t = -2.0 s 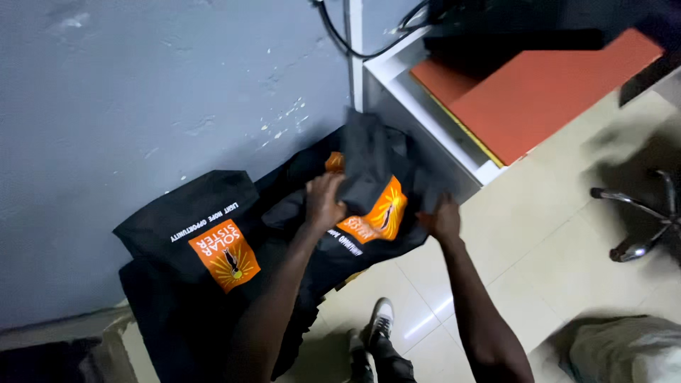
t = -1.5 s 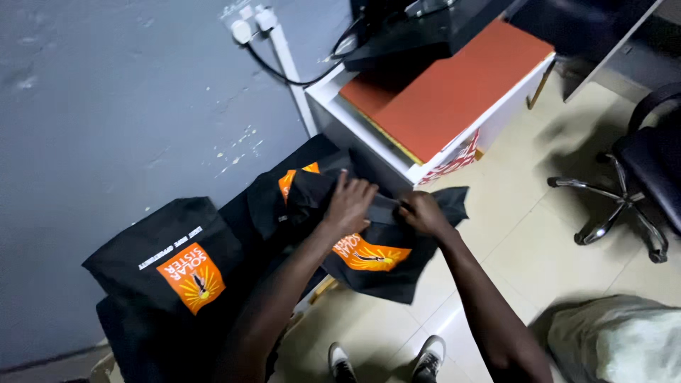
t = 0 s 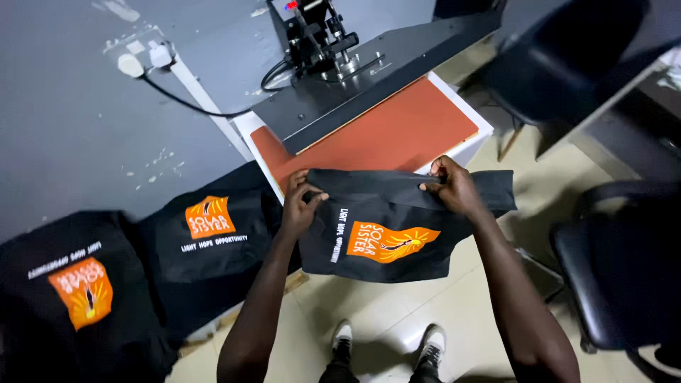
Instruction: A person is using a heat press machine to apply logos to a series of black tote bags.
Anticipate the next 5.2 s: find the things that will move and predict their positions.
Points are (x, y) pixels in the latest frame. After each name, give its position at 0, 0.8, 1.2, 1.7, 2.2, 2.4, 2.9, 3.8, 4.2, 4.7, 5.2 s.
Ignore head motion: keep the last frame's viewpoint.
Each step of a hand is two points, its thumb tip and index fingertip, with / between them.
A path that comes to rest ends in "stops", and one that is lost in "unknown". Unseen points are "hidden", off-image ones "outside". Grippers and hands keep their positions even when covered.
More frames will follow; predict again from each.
black tote bag with orange logo: (389, 234) (386, 213) (401, 212) (432, 199) (424, 214) (400, 213) (373, 216) (408, 176) (400, 177) (400, 179) (407, 156)
left hand: (325, 192)/(321, 191) (335, 184)/(327, 194) (310, 186)/(304, 194) (336, 212)/(328, 207) (321, 218)/(315, 221) (332, 212)/(324, 213) (320, 206)/(310, 205) (295, 159)/(290, 161) (324, 174)/(302, 172) (361, 237)/(335, 236) (343, 198)/(336, 198)
right hand: (423, 187)/(431, 173) (453, 164)/(457, 164) (483, 140)/(484, 132) (498, 118)/(497, 118) (502, 138)/(509, 132) (478, 178)/(462, 154) (438, 197)/(439, 186) (441, 96)/(447, 86) (436, 109)/(436, 102) (473, 141)/(474, 140) (477, 124)/(483, 135)

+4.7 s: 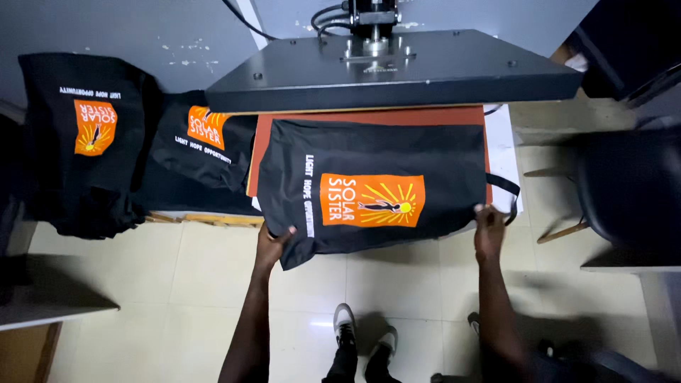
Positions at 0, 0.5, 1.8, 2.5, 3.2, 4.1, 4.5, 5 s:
black tote bag with orange logo: (372, 198) (395, 186) (374, 151) (378, 146) (387, 141) (385, 156) stops
left hand: (294, 229)/(276, 211) (292, 181)/(291, 178) (283, 188)/(279, 188) (296, 175)/(273, 156) (331, 188)/(303, 156) (326, 183)/(306, 163) (360, 228)/(355, 214) outside
right hand: (480, 208)/(485, 207) (497, 193)/(497, 209) (493, 193)/(493, 179) (471, 184)/(483, 174) (420, 184)/(444, 159) (425, 188)/(441, 171) (412, 205)/(413, 198) outside

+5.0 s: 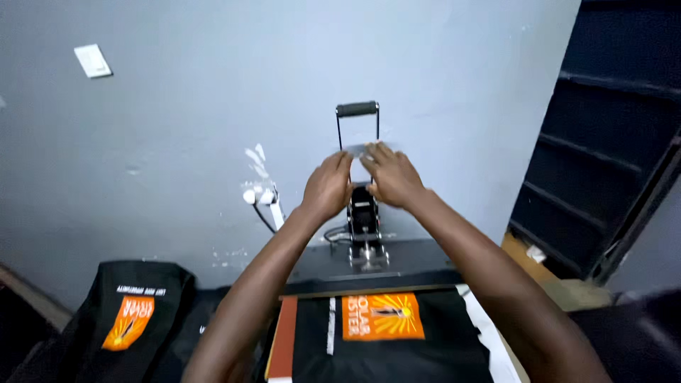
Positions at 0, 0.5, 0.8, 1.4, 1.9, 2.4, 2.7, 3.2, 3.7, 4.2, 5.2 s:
heat press top plate with lever handle: (369, 264) (372, 269) (373, 284) (373, 305) (370, 318) (369, 302) stops
left hand: (354, 185)/(352, 155) (351, 138)/(354, 114) (363, 176)/(360, 169) (372, 324)/(361, 325) (371, 342)/(367, 348) (369, 335)/(364, 337) (373, 332)/(364, 340) (366, 335)/(366, 332) (368, 346)/(360, 334) stops
right hand: (367, 187)/(360, 159) (366, 141)/(362, 115) (368, 180)/(370, 176) (386, 326)/(379, 322) (382, 345)/(386, 338) (364, 341)/(368, 336) (366, 341)/(370, 338) (367, 347)/(373, 343) (367, 344)/(370, 342) stops

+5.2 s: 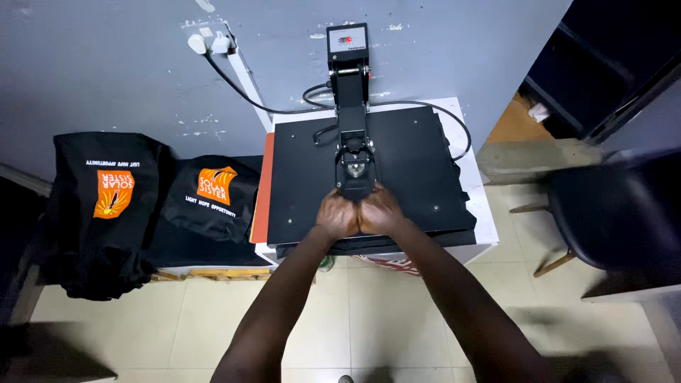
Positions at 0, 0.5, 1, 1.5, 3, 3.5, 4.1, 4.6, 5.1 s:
heat press top plate with lever handle: (360, 173) (358, 176) (360, 176) (359, 179) (350, 161) (347, 133) (347, 116) (356, 129) (356, 129)
left hand: (362, 218)/(353, 215) (365, 219)/(358, 203) (360, 179)/(341, 162) (352, 148)/(349, 172) outside outside outside (368, 90)/(372, 84) (366, 232)/(368, 208)
right hand: (359, 218)/(362, 214) (361, 220)/(363, 216) (355, 196)/(353, 168) (359, 157)/(365, 169) (349, 20)/outside outside outside (370, 97)/(371, 90) (375, 233)/(373, 209)

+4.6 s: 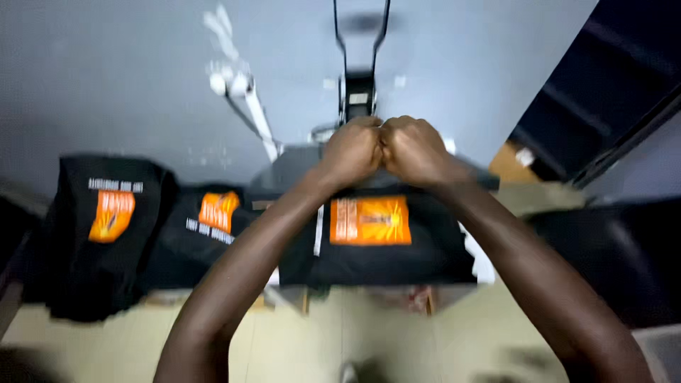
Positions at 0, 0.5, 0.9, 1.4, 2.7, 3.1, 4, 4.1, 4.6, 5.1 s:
black tote bag with orange logo: (371, 226) (371, 226) (371, 224) (372, 229) (354, 258) (360, 270) (363, 293) (364, 296) (310, 296) (190, 311)
left hand: (381, 142)/(384, 135) (368, 266)/(371, 243) (385, 256)/(371, 234) (376, 284)/(387, 264) (315, 282)/(308, 270) (304, 270)/(296, 268) (290, 273)/(295, 275) (292, 274)/(296, 277) (216, 277)/(226, 283) (91, 310)/(87, 301)
right hand: (382, 146)/(383, 140) (377, 267)/(375, 244) (385, 271)/(393, 242) (394, 280)/(387, 269) (413, 246)/(420, 247) (420, 267)/(429, 247) (436, 278)/(433, 266) (433, 280)/(432, 270) (385, 272)/(383, 267) (258, 267)/(263, 261)

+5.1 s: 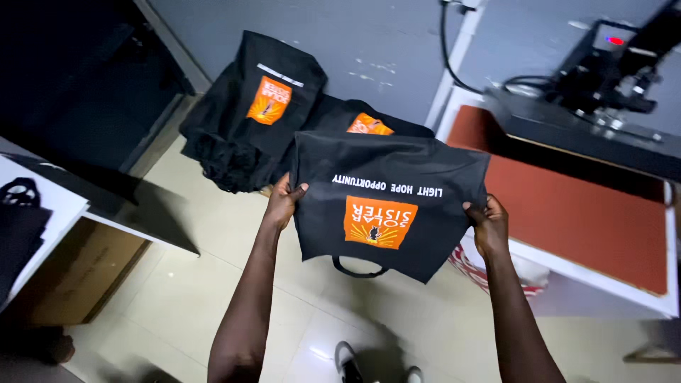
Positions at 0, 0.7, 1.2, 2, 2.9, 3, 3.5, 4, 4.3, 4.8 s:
black tote bag with orange logo: (380, 217) (296, 152) (235, 120) (247, 74) (267, 91) stops
black tote bag with orange logo: (368, 126) (368, 126) (368, 126) (368, 126) (368, 126) (368, 126) (368, 126) (377, 142) (378, 133) (365, 83)
left hand: (310, 182)/(308, 173) (225, 138)/(218, 129) (174, 87)/(167, 80) (206, 38)/(206, 36) (262, 74)/(263, 66) (269, 83)/(272, 73) (316, 118)/(325, 104) (326, 150)/(321, 146) (325, 144)/(322, 147) (336, 77)/(340, 56)
right hand: (463, 202)/(468, 198) (363, 139)/(375, 150) (299, 109)/(305, 115) (298, 73)/(296, 76) (291, 108)/(304, 98) (291, 107)/(303, 98) (344, 133)/(359, 126) (358, 175)/(374, 166) (358, 168)/(362, 161) (366, 106)/(368, 106)

